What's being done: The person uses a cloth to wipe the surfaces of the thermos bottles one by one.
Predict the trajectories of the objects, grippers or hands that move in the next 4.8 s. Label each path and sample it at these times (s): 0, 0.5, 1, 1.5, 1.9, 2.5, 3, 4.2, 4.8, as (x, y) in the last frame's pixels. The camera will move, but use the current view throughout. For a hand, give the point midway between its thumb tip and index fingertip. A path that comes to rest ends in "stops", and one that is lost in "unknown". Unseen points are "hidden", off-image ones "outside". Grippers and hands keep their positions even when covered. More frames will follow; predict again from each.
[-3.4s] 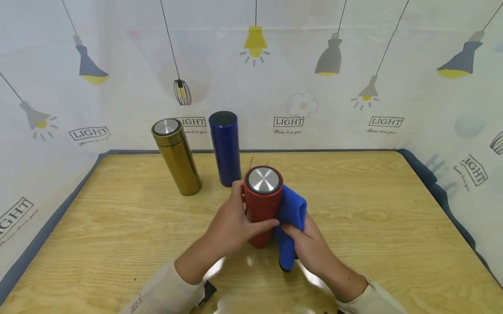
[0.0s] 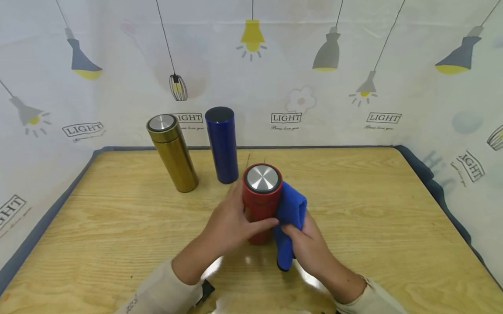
red thermos bottle: (261, 204) (265, 207) (264, 207) (264, 207) (259, 208) (257, 214) (257, 214) (262, 208) (261, 208)
blue cleaning cloth: (290, 218) (296, 211) (293, 219) (302, 186) (265, 172) (267, 182) (270, 180) (290, 191) (301, 210)
right hand: (281, 209) (285, 205) (281, 207) (300, 180) (264, 175) (264, 196) (266, 195) (286, 186) (303, 185)

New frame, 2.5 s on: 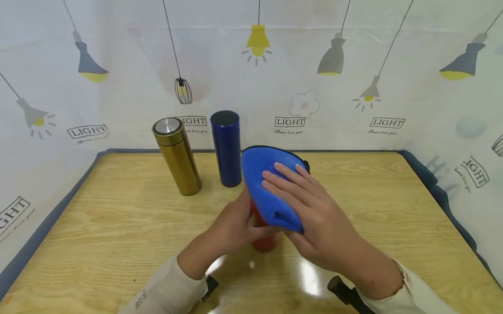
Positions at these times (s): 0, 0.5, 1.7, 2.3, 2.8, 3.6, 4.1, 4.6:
red thermos bottle: (262, 218) (262, 218) (267, 212) (266, 212) (240, 195) (238, 192) (240, 190) (257, 177)
blue cleaning cloth: (273, 186) (276, 184) (296, 195) (305, 214) (292, 225) (289, 226) (286, 236) (307, 260)
left hand: (274, 197) (275, 196) (275, 199) (274, 199) (250, 191) (249, 189) (255, 188) (264, 171)
right hand: (270, 200) (272, 198) (292, 190) (308, 189) (296, 197) (297, 199) (298, 204) (313, 229)

